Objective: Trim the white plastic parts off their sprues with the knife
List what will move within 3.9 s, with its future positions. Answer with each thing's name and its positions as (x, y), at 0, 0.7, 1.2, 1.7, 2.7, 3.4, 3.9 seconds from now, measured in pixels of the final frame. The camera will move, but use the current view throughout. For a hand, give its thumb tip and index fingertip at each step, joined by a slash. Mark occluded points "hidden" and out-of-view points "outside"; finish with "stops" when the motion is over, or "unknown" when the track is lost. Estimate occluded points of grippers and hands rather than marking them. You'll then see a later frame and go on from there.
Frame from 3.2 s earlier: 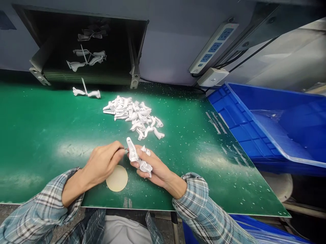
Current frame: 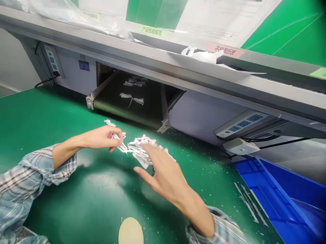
pink-handled knife: (111, 136) (110, 154) (120, 165) (124, 160) (93, 161) (108, 179) (114, 169)
white plastic sprue with parts: (121, 144) (130, 189) (138, 181) (138, 179) (91, 164) (97, 207) (101, 207)
white plastic sprue with parts: (113, 126) (113, 126) (113, 126) (113, 126) (114, 129) (126, 192) (134, 189)
left hand: (121, 142)/(121, 143) (131, 160)/(131, 163) (139, 169)/(136, 153) (138, 168)/(137, 156) (99, 135)/(96, 148) (129, 162)/(130, 169) (133, 170)/(134, 163)
right hand: (138, 168)/(139, 150) (144, 193)/(123, 198) (133, 195)/(130, 188) (141, 191)/(126, 184) (118, 134)/(116, 130) (138, 196)/(125, 196) (133, 205)/(133, 195)

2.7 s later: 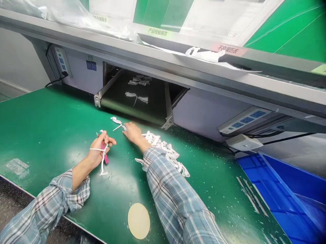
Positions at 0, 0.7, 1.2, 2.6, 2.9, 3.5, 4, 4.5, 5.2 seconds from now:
pink-handled knife: (104, 152) (120, 166) (124, 159) (120, 153) (115, 163) (113, 160) (125, 180) (128, 182) (133, 160)
white plastic sprue with parts: (103, 155) (113, 187) (114, 190) (120, 182) (111, 166) (108, 171) (119, 199) (121, 199) (126, 184)
white plastic sprue with parts: (121, 125) (138, 173) (143, 173) (131, 172) (113, 163) (111, 168) (121, 195) (122, 195) (129, 179)
white plastic sprue with parts: (137, 97) (137, 97) (137, 97) (137, 97) (137, 97) (145, 133) (152, 195) (153, 200) (147, 179)
left hand: (109, 130)/(106, 142) (139, 152)/(138, 159) (142, 159)/(141, 155) (135, 150)/(136, 161) (121, 138)/(118, 151) (125, 141)/(130, 143) (142, 164)/(145, 171) (145, 166)/(150, 169) (151, 169)/(146, 156)
right hand: (124, 130)/(122, 126) (147, 181)/(135, 181) (142, 189)/(142, 182) (149, 158)/(146, 157) (145, 112)/(142, 107) (148, 139)/(141, 136) (162, 206)/(143, 199) (163, 211)/(143, 205) (154, 195)/(141, 186)

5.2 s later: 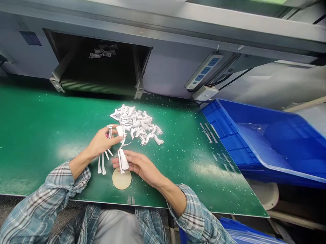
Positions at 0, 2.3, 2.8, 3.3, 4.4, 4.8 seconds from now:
pink-handled knife: (108, 135) hidden hidden (107, 140) (131, 157) (130, 159)
white plastic sprue with parts: (103, 156) outside hidden hidden hidden hidden
white plastic sprue with parts: (106, 152) outside hidden hidden hidden hidden
white plastic sprue with parts: (122, 146) outside hidden hidden hidden hidden
white plastic part: hidden hidden hidden (135, 144) (139, 158) (139, 159)
right hand: (127, 156)/(117, 154) outside unknown

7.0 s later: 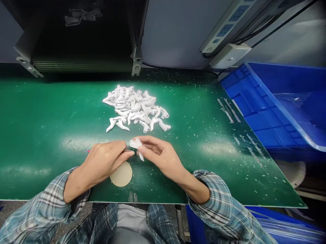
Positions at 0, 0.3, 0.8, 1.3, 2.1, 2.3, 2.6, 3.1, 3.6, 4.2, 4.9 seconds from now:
pink-handled knife: (126, 148) (130, 143) (129, 149) (127, 143) (118, 139) (124, 143) (124, 144) (125, 151) (100, 126) (114, 141) (123, 158)
white plastic part: (137, 146) (142, 141) (141, 143) (138, 143) (135, 145) (136, 145) (134, 147) (134, 151) (143, 143) (144, 149) (156, 156)
white plastic part: (111, 124) (111, 124) (111, 124) (111, 124) (111, 124) (111, 124) (111, 124) (111, 124) (111, 124) (130, 141) (138, 155)
left hand: (130, 151)/(121, 154) (126, 148)/(133, 141) (129, 153)/(131, 150) (125, 147)/(125, 144) (117, 141)/(120, 139) (121, 144)/(119, 148) (136, 158)/(122, 148) (137, 162)/(120, 157) (110, 127)/(110, 124) (126, 141)/(120, 139) (135, 158)/(124, 164)
right hand: (138, 147)/(133, 141) (146, 137)/(135, 135) (144, 138)/(133, 136) (142, 140)/(131, 141) (139, 145)/(130, 141) (140, 144)/(131, 141) (139, 146)/(130, 143) (139, 152)/(131, 147) (145, 142)/(135, 137) (131, 150)/(128, 138) (140, 150)/(135, 147)

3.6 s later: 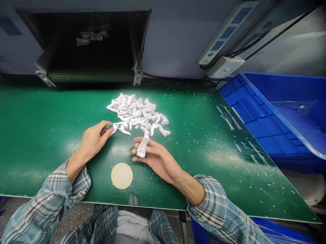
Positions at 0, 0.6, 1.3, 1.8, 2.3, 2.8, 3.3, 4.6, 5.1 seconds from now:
pink-handled knife: (104, 130) (117, 144) (124, 160) (127, 160) (119, 154) (126, 149) (126, 152) (120, 140) (119, 146)
white plastic part: (143, 146) (144, 153) (154, 158) (154, 159) (149, 157) (151, 152) (151, 153) (145, 157) (146, 159)
white plastic part: (114, 128) (130, 143) (137, 156) (137, 157) (134, 154) (139, 152) (138, 152) (136, 151) (131, 152)
left hand: (113, 131)/(113, 129) (127, 145)/(122, 143) (135, 160)/(125, 165) (136, 161)/(125, 168) (128, 151)/(127, 151) (132, 153)/(119, 155) (131, 153)/(119, 157) (122, 144)/(121, 142) (122, 144)/(127, 139)
right hand: (144, 145)/(136, 141) (132, 153)/(129, 142) (140, 153)/(135, 149) (139, 153)/(135, 149) (133, 156)/(131, 148) (135, 151)/(137, 152) (135, 151)/(137, 152) (140, 143)/(130, 148) (138, 149)/(130, 147)

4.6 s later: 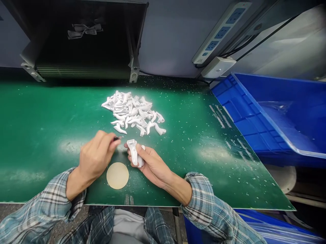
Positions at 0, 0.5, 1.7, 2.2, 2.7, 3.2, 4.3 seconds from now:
pink-handled knife: (116, 139) (115, 146) (119, 160) (107, 124) (118, 149) (125, 158) (122, 147)
white plastic part: (141, 157) (142, 159) (146, 159) (151, 153) (155, 148) (151, 160) (154, 152)
white plastic part: (133, 151) (128, 152) (129, 156) (144, 148) (149, 145) (146, 156) (148, 149)
white plastic part: (118, 123) (118, 123) (118, 123) (117, 122) (142, 143) (137, 156) (137, 150)
left hand: (118, 144)/(116, 141) (118, 143)/(123, 138) (132, 168)/(116, 168) (111, 126)/(113, 122) (129, 148)/(128, 144) (134, 159)/(123, 163) (128, 150)/(118, 150)
right hand: (136, 143)/(126, 148) (134, 148)/(126, 146) (134, 156)/(127, 153) (146, 138)/(142, 139) (136, 147)/(133, 140) (138, 152)/(131, 148) (134, 149)/(132, 147)

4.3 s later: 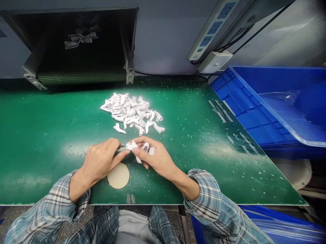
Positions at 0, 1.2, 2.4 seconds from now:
pink-handled knife: (120, 147) (123, 148) (111, 148)
white plastic part: (151, 150) (147, 156) (144, 159)
white plastic part: (145, 147) (144, 154) (139, 155)
white plastic part: (133, 148) (137, 142) (126, 143)
left hand: (127, 150)/(118, 150) (125, 149)/(127, 150) (123, 145)/(121, 143)
right hand: (131, 148)/(130, 146) (139, 138)/(130, 139) (133, 146)/(126, 139)

